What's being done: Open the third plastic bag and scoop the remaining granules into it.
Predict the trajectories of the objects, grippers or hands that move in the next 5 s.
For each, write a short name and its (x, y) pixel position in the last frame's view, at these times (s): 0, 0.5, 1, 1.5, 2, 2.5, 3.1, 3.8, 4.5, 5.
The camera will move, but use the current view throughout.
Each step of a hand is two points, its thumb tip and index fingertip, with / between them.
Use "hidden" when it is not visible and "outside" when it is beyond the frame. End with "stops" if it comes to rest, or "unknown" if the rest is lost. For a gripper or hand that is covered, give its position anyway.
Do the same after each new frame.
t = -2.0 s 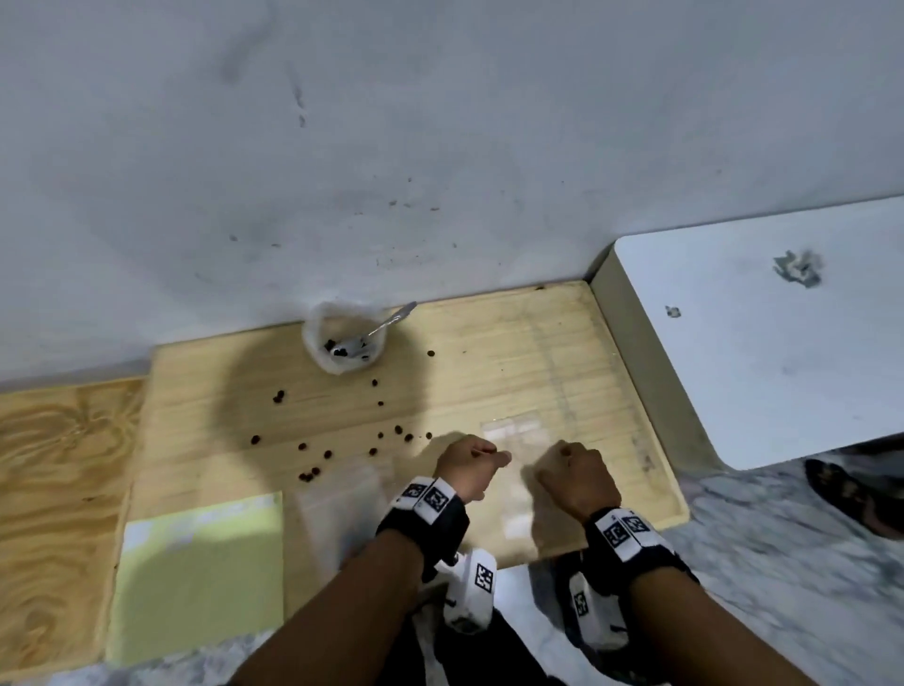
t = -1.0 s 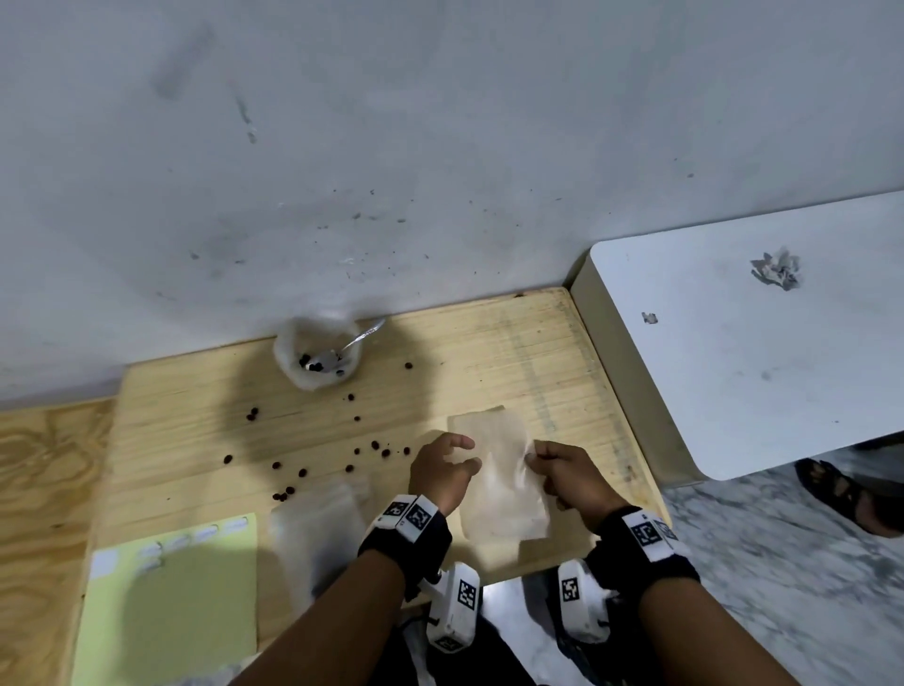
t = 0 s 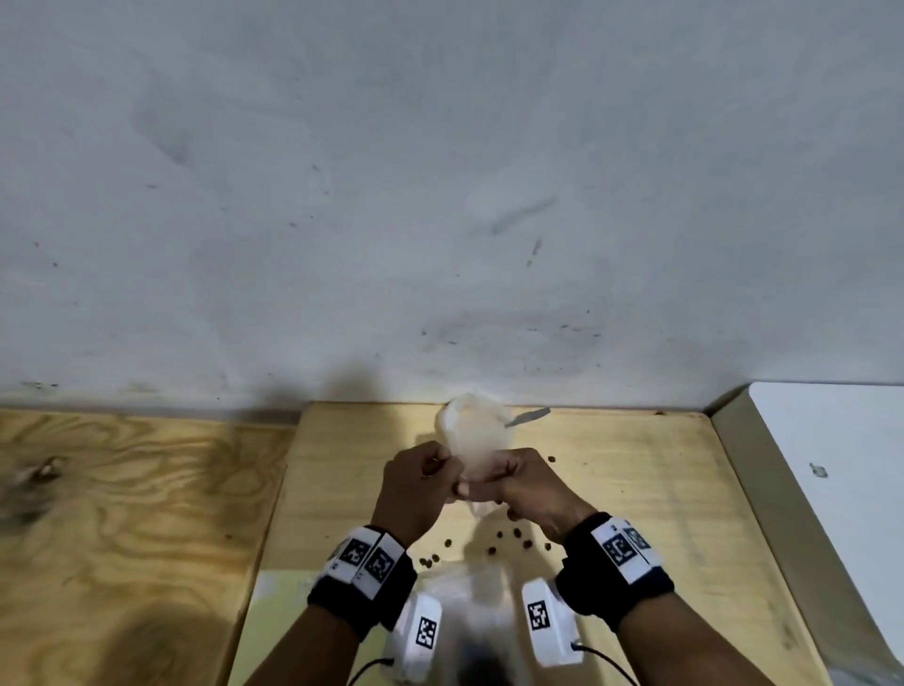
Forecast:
clear zip plastic bag: (476, 453) (465, 453) (494, 439) (486, 442) (477, 450) (448, 444) (464, 446) (467, 443) (452, 447) (450, 446)
left hand: (462, 462)/(452, 480) (450, 442)/(434, 471) (498, 477)/(499, 394) (499, 479)/(497, 399) (492, 483)/(484, 413) (475, 457)/(454, 424) (486, 474)/(461, 429) (495, 471)/(461, 427) (481, 456)/(453, 425) (477, 453)/(459, 434)
right hand: (461, 492)/(474, 487) (483, 441)/(475, 438) (500, 445)/(488, 442) (474, 459)/(481, 448) (476, 455)/(470, 449) (520, 419)/(522, 417) (513, 424)/(512, 425) (534, 428)/(538, 437) (538, 431)/(541, 435) (552, 414)/(558, 418)

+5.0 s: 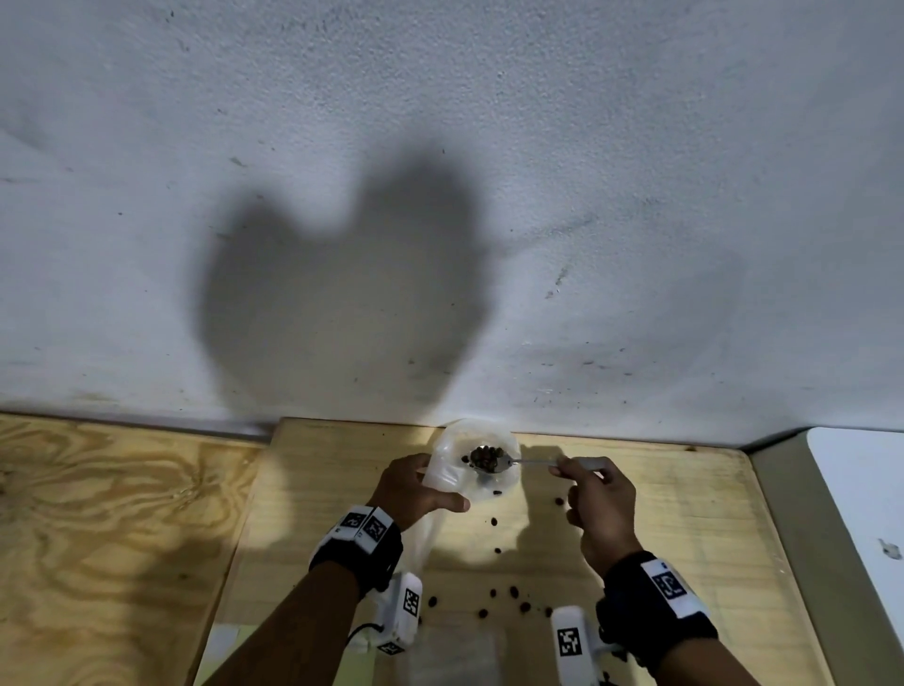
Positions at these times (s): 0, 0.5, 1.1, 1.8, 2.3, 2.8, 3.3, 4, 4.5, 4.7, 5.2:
clear zip plastic bag: (438, 498) (436, 497) (434, 504) (446, 498) (433, 503) (430, 507) (432, 499) (458, 494) (426, 498) (439, 498) (468, 520)
metal spoon: (537, 461) (519, 444) (525, 459) (530, 479) (512, 480) (509, 473) (520, 464) (518, 471) (525, 471) (511, 470) (514, 486)
left hand: (470, 508)/(451, 475) (468, 511)/(452, 481) (467, 515)/(449, 482) (472, 520)/(451, 466) (465, 520)/(450, 491) (462, 522)/(450, 492) (463, 514)/(441, 461) (481, 525)/(464, 462) (458, 507)/(444, 470) (469, 516)/(455, 463) (478, 558)/(477, 492)
right hand: (564, 461)/(572, 468) (537, 441)/(553, 450) (536, 457)/(544, 461) (551, 476)/(556, 480) (527, 490)/(531, 490) (522, 485)/(528, 487) (537, 466)/(551, 476) (524, 475)/(537, 483) (538, 478)/(550, 482) (527, 472)/(538, 479) (509, 486)/(517, 495)

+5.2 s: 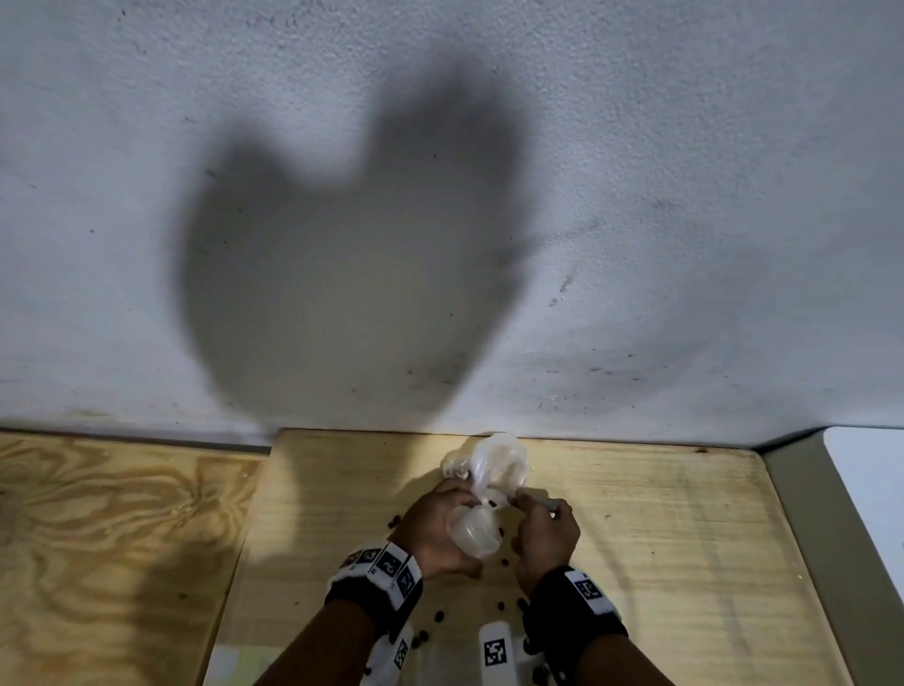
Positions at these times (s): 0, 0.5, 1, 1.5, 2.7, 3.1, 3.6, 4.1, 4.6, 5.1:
clear zip plastic bag: (473, 532) (439, 517) (433, 515) (445, 506) (450, 515) (443, 514) (436, 513) (471, 526) (432, 513) (433, 517)
metal spoon: (520, 498) (526, 485) (542, 481) (514, 475) (534, 481) (522, 475) (528, 472) (522, 478) (532, 473) (518, 470)
left hand: (484, 573)/(482, 503) (474, 517)/(454, 474) (469, 519)/(449, 475) (475, 536)/(462, 476) (481, 543)/(462, 477) (470, 538)/(453, 476) (467, 527)/(452, 478) (484, 566)/(476, 495) (467, 517)/(450, 480) (464, 520)/(457, 489)
right hand: (514, 495)/(523, 503) (543, 493)/(548, 500) (571, 480)/(583, 490) (525, 472)/(547, 482) (546, 485)/(559, 496) (537, 477)/(548, 487) (548, 470)/(557, 479) (532, 482)/(540, 488) (553, 476)/(564, 485) (536, 467)/(544, 471)

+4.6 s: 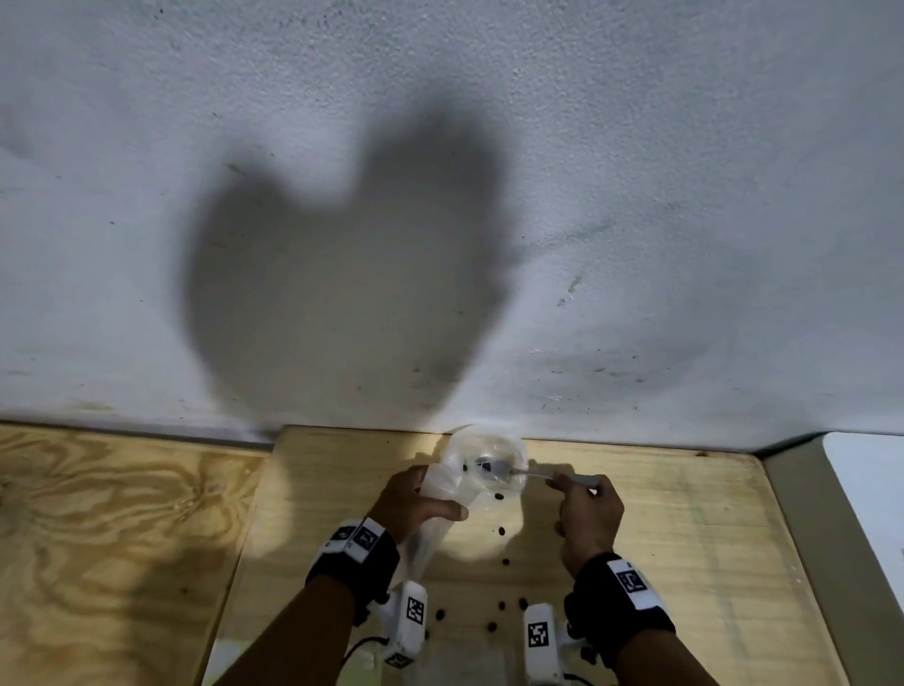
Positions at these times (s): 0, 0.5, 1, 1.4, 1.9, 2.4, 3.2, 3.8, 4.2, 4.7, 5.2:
clear zip plastic bag: (435, 511) (436, 515) (436, 515) (424, 510) (426, 512) (430, 511) (420, 503) (424, 500) stops
metal spoon: (534, 474) (520, 470) (510, 480) (530, 477) (514, 479) (507, 484) (521, 483) (508, 478) (514, 479) (517, 480) (507, 475)
left hand: (470, 515)/(452, 479) (467, 518)/(460, 488) (466, 519)/(463, 491) (450, 504)/(448, 481) (453, 502)/(449, 486) (450, 502)/(456, 488) (440, 482)/(442, 474) (445, 483)/(446, 475) (441, 476)/(444, 472) stops
right hand: (555, 477)/(566, 485) (538, 467)/(547, 472) (522, 478)/(526, 487) (552, 488)/(563, 495) (535, 473)/(543, 477) (522, 475)/(522, 482) (539, 484)/(554, 494) (519, 478)/(529, 485) (526, 480)/(539, 492) (535, 476)/(549, 491) (517, 480)/(529, 486)

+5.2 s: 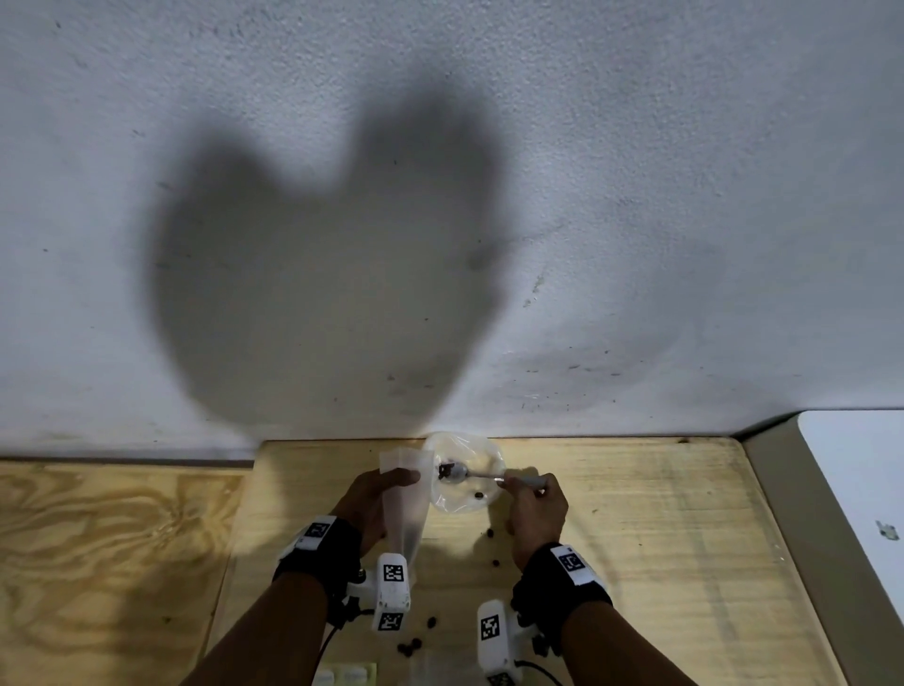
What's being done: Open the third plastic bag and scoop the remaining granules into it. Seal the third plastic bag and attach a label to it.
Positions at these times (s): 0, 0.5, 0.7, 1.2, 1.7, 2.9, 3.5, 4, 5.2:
clear zip plastic bag: (405, 504) (406, 504) (406, 507) (421, 513) (417, 515) (433, 509) (448, 559) (432, 647) outside
metal spoon: (492, 477) (512, 478) (517, 483) (502, 440) (513, 423) (523, 433) stops
left hand: (422, 482)/(425, 479) (425, 488)/(425, 478) (435, 497)/(427, 475) (456, 521)/(435, 467) (449, 521)/(435, 480) (476, 552)/(444, 463) (418, 484)/(415, 494) (383, 558)/(404, 576) outside
right hand: (502, 480)/(515, 485) (536, 482)/(548, 490) (545, 484)/(559, 490) (527, 436)/(552, 442) (534, 426)/(557, 430) (447, 516)/(448, 522) (477, 496)/(474, 497) (490, 574)/(496, 605) outside

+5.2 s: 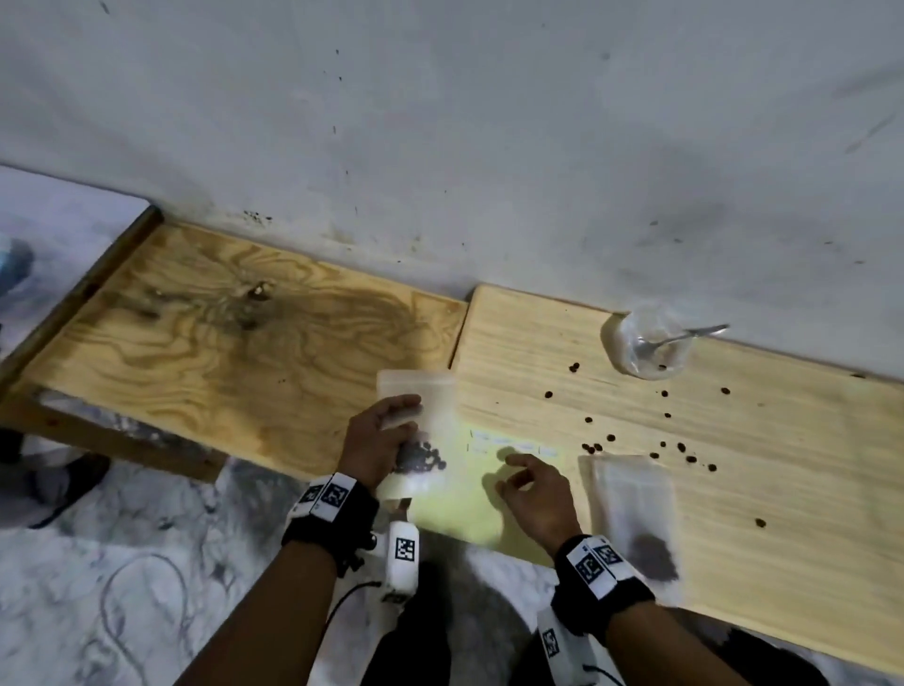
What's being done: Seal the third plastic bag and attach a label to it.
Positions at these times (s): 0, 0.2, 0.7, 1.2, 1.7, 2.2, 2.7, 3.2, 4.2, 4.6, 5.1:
clear zip plastic bag: (418, 431) (394, 408) (397, 392) (422, 415) (424, 423) (424, 423) (399, 428) (430, 430) (863, 571) (892, 581) outside
small white sticker label: hidden (477, 447) (472, 445) (432, 387) (436, 397) (431, 397) (398, 398) (432, 399) (867, 534) (890, 546) outside
left hand: (413, 432)/(418, 405) (393, 408)/(396, 382) (397, 396)/(404, 369) (422, 403)/(432, 377) (433, 400)/(440, 375) (424, 395)/(439, 384) (392, 424)/(401, 392) (422, 429)/(433, 394) (805, 566)/(842, 544) (858, 576)/(852, 545) (660, 494)/(663, 493)
right hand: (499, 483)/(500, 460) (481, 457)/(493, 441) (483, 442)/(478, 447) (450, 391)/(451, 396) (444, 389)/(452, 392) (444, 395)/(484, 389) (518, 441)/(515, 432) (508, 440)/(505, 433) (879, 580)/(876, 554) (888, 599)/(888, 558) (708, 533)/(711, 522)

